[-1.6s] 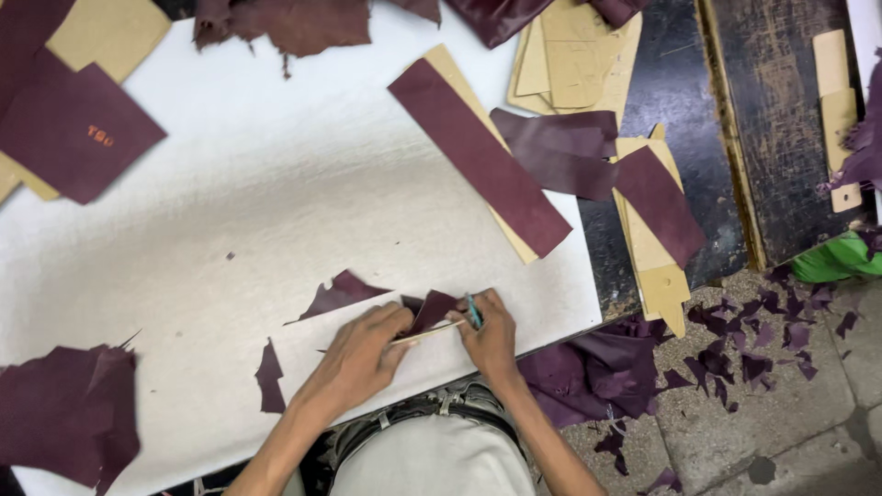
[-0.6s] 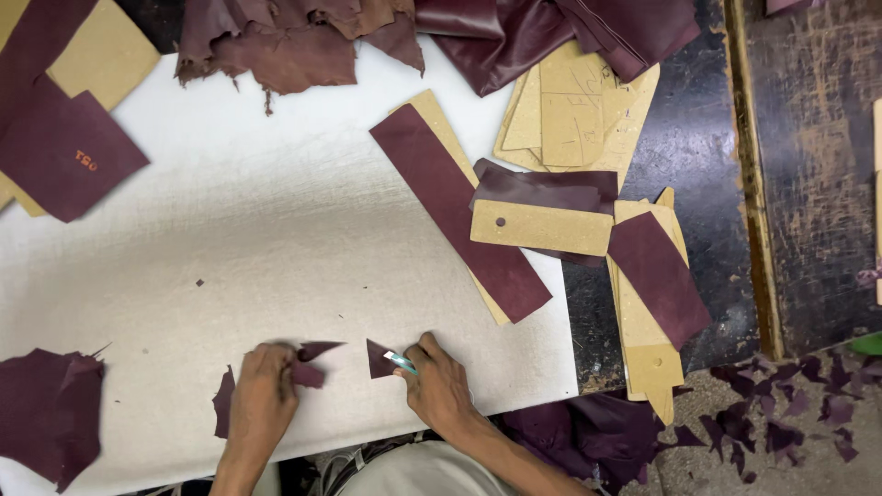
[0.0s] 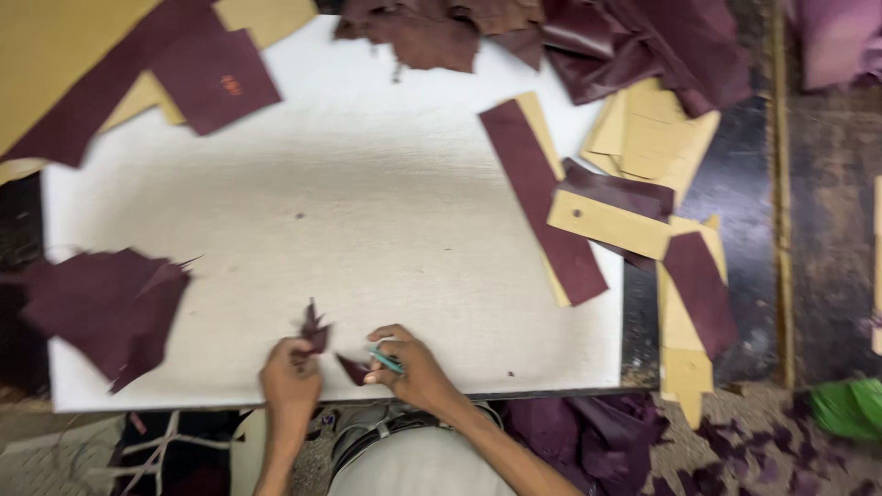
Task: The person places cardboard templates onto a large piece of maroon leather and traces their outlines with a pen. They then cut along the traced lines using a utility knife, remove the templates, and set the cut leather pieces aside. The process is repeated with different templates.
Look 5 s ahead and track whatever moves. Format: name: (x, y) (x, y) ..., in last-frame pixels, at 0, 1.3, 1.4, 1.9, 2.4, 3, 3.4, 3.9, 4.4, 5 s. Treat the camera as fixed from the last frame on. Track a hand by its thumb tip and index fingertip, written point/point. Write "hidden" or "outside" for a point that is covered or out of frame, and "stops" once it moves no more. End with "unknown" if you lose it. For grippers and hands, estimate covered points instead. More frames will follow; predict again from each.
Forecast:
teal utility knife: (384, 361) (564, 394) (562, 383) (479, 326) (435, 293) (425, 321) (505, 444) (468, 287) (499, 316) (763, 286)
large ragged maroon leather piece: (105, 310) (378, 305) (372, 295) (367, 308) (339, 323) (345, 326) (400, 412) (374, 320) (369, 322) (390, 317)
left hand: (314, 363)/(316, 350) (334, 299)/(329, 302) (332, 296)/(330, 299) (311, 307)/(304, 302) (266, 319)/(281, 324) (305, 313)/(296, 309) (344, 374)/(355, 366) (302, 326)/(295, 319) (466, 360)/(442, 297) (369, 338)/(343, 295)
right hand: (369, 377)/(380, 367) (539, 381)/(558, 371) (531, 370)/(548, 361) (452, 319)/(468, 314) (425, 288)/(438, 296) (402, 327)/(421, 320) (479, 427)/(469, 421) (441, 295)/(459, 294) (480, 303)/(482, 303) (728, 283)/(748, 280)

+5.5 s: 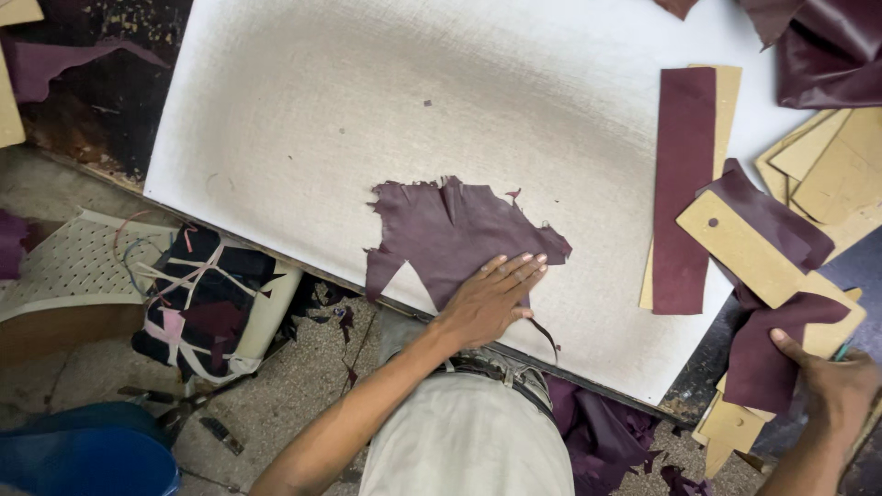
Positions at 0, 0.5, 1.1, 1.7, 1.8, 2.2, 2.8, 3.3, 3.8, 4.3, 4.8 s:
teal utility knife: (841, 353) (767, 441) (464, 278) (440, 261) (437, 267) (470, 300) (543, 307) (554, 316) (555, 317) (509, 257) (489, 244)
tapered cardboard template with hole: (824, 325) (781, 330) (468, 247) (463, 241) (461, 247) (462, 256) (465, 255) (463, 257) (465, 259) (474, 257) (484, 265)
short maroon leather strip: (772, 351) (732, 350) stops
left hand: (529, 312)/(538, 264) (383, 240)/(374, 217) (394, 263)/(383, 252) (391, 270)/(382, 271) (391, 273)/(382, 271) (396, 273)/(405, 249) (387, 269)/(400, 252) (386, 269)/(398, 254) (387, 271)/(399, 256) (408, 291)/(416, 260) (440, 331)/(456, 274)
right hand: (778, 337)/(808, 344) (800, 378)/(815, 375) (446, 283)/(450, 247) (424, 265)/(434, 221) (421, 272)/(431, 228) (470, 303)/(461, 265) (519, 299)/(526, 276) (521, 303)/(532, 283) (523, 302)/(532, 285) (510, 271)/(509, 249) (433, 248)/(421, 213)

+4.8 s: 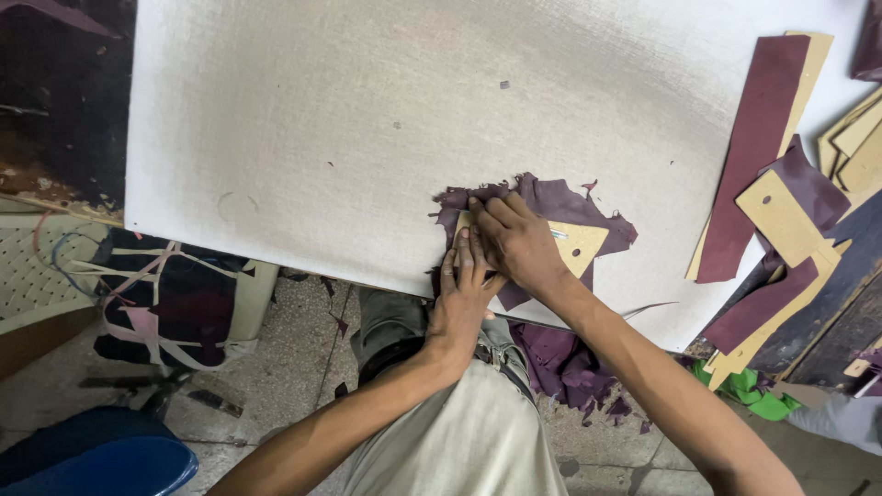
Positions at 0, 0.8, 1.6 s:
teal utility knife: (555, 234) (595, 247) (454, 298)
tapered cardboard template with hole: (531, 244) (513, 242) (513, 241)
left hand: (488, 314)/(502, 256) (469, 279)/(536, 236) (476, 215)/(538, 240)
right hand: (486, 238)/(474, 201) (590, 254)/(599, 240) (458, 294)/(467, 276)

